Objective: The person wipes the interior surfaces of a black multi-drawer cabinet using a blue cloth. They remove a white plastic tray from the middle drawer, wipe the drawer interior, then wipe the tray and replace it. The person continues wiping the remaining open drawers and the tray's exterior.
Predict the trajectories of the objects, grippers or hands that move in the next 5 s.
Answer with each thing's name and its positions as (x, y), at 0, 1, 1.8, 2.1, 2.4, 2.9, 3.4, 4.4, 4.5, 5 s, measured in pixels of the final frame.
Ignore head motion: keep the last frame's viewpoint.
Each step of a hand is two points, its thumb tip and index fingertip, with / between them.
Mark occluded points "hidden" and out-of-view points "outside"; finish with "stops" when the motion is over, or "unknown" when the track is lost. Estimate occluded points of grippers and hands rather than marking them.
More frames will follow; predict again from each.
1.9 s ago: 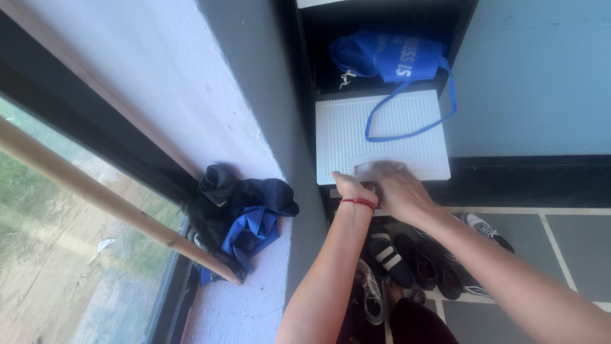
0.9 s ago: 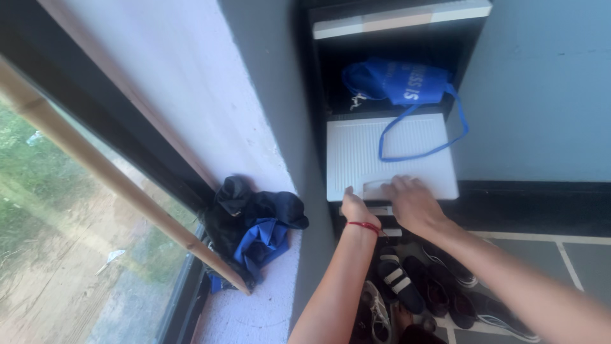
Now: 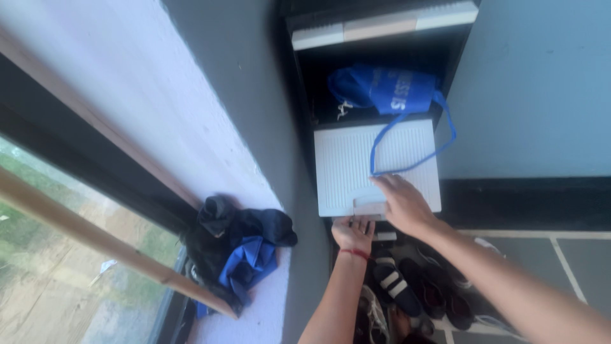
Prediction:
blue cloth bag with white lettering: (388, 90) (388, 90) (388, 90) (388, 90) (374, 111) (373, 121) (378, 188) (401, 212) (408, 189) (417, 168)
left hand: (345, 211)/(353, 205) (350, 203)/(358, 202) (345, 207)/(358, 205) (319, 223)/(347, 209) (323, 216)/(348, 208) (309, 224)/(341, 208) (313, 229)/(343, 212) (316, 225)/(354, 206) (315, 226)/(339, 205) (315, 225)/(336, 204)
right hand: (386, 203)/(370, 187) (381, 211)/(376, 203) (374, 203)/(364, 202) (378, 189)/(390, 157) (393, 186)/(390, 168) (338, 134)/(361, 86) (367, 208)/(357, 189) (379, 215)/(353, 202) (391, 189)/(377, 170) (390, 178)/(373, 160)

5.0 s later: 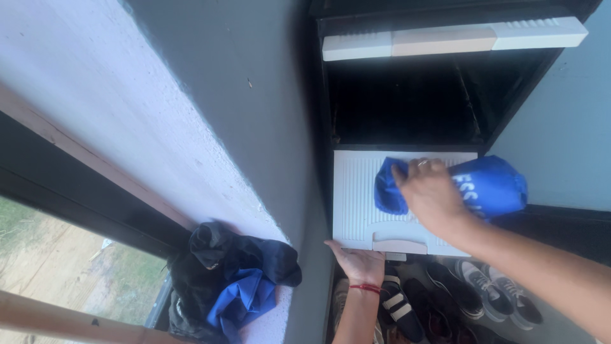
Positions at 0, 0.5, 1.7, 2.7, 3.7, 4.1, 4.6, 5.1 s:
blue cloth bag with white lettering: (453, 187) (489, 225) (480, 178) (439, 139) (399, 204) (393, 201) (411, 184) (412, 166)
white ribbed plastic cabinet flap: (405, 202) (405, 203) (405, 159) (408, 141) stops
left hand: (325, 241)/(350, 217) (333, 248)/(355, 234) (378, 174)/(379, 174) (365, 209)/(364, 205) (390, 190)/(387, 186) (373, 196)/(369, 201) (361, 199)/(353, 185) (359, 191)/(358, 185)
right hand: (418, 196)/(398, 172) (458, 231)/(428, 206) (485, 187)/(457, 145) (451, 145)/(447, 101) (410, 257)/(404, 205) (419, 219)/(395, 193) (402, 176)/(406, 172) (396, 167)/(401, 152)

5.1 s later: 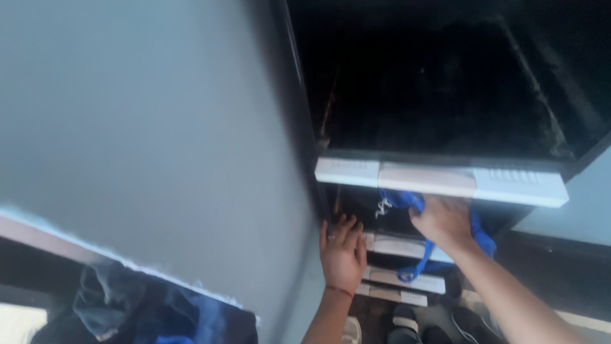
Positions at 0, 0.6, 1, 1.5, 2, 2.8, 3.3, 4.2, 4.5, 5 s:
blue cloth bag with white lettering: (434, 210) (431, 209) (425, 182) (429, 188) (424, 190) (416, 181) (416, 170) (415, 173) (413, 177) (460, 117)
left hand: (360, 236)/(360, 227) (362, 230)/(363, 224) (369, 218)/(374, 210) (369, 224)/(374, 216) (375, 203)/(372, 204) (383, 184)/(380, 174) (383, 183)/(382, 172) (386, 182)/(382, 172) (385, 185)/(380, 176) (384, 185)/(386, 162)
right hand: (412, 208)/(422, 190) (412, 215)/(411, 182) (423, 194)/(417, 166) (420, 198)/(419, 183) (415, 202)/(414, 185) (416, 190)/(416, 181) (410, 182)/(415, 170) (411, 182)/(415, 172) (410, 187)/(414, 179) (445, 121)/(450, 109)

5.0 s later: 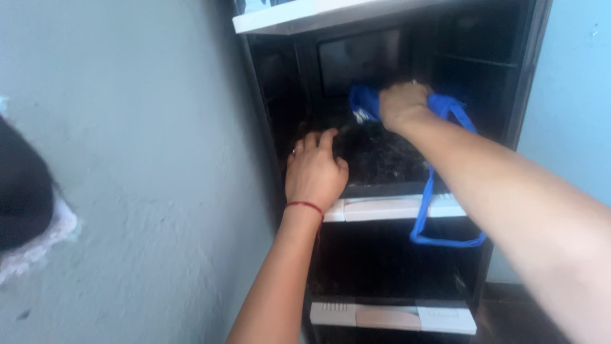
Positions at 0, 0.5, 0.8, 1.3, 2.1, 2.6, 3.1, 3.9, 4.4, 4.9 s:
blue cloth bag with white lettering: (401, 103) (406, 106) (382, 121) (391, 98) (352, 106) (384, 103) (390, 134) (385, 113) (408, 130) (395, 111)
left hand: (337, 160)/(332, 131) (341, 158)/(330, 134) (341, 158)/(319, 122) (343, 160)/(318, 123) (343, 152)/(333, 157) (341, 141)/(316, 94) (348, 128)/(336, 117) (367, 140)/(332, 103) (373, 136)/(352, 101) (299, 86)/(316, 42)
right hand: (389, 109)/(389, 102) (400, 122)/(397, 109) (369, 116)/(357, 110) (387, 101)/(385, 94) (352, 122)/(346, 104) (351, 110)/(345, 99) (355, 144)/(352, 124) (357, 120)/(357, 108) (353, 139)/(349, 125) (389, 96)/(371, 84)

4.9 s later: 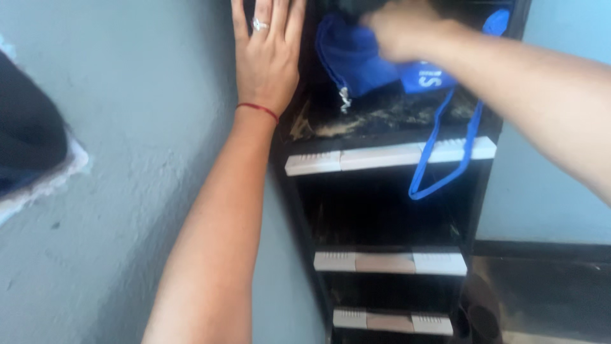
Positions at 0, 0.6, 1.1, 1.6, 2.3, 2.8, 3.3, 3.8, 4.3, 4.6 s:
blue cloth bag with white lettering: (391, 62) (383, 63) (380, 69) (366, 62) (409, 79) (391, 86) (395, 85) (397, 92) (390, 48) (369, 95)
left hand: (288, 35)/outside (294, 54)/(317, 28) (267, 61)/outside (257, 72)/(215, 10) (368, 29)/outside (411, 125)/(402, 54) (405, 103)/(389, 73) (402, 111)/(397, 80) (373, 46)/(383, 26) (388, 103)/(372, 85)
right hand: (385, 46)/(368, 33) (322, 93)/(310, 85) (354, 67)/(334, 64) (323, 85)/(314, 88) (366, 55)/(368, 53) (437, 52)/(443, 48) outside (493, 16)/outside (514, 26)/outside (512, 33)/outside

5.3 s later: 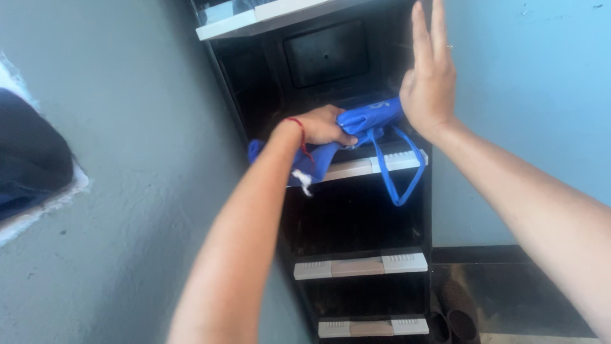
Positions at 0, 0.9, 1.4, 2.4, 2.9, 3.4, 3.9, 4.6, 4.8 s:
blue cloth bag with white lettering: (329, 139) (319, 124) (325, 144) (366, 157) (334, 112) (379, 119) (361, 128) (352, 117) (378, 143)
left hand: (354, 146)/(355, 130) (332, 127)/(332, 110) (337, 133)/(333, 122) (371, 126)/(375, 123) (320, 65)/(326, 51) (389, 105)/(373, 93) (379, 120)/(382, 108) (348, 85)/(336, 34) (386, 120)/(379, 97)
right hand: (424, 70)/(419, 12) (423, 72)/(422, 13) (426, 73)/(423, 12) (432, 72)/(428, 12) (433, 72)/(423, 13) (428, 84)/(433, 24) (431, 79)/(439, 20) (436, 80)/(446, 14) (434, 80)/(443, 18)

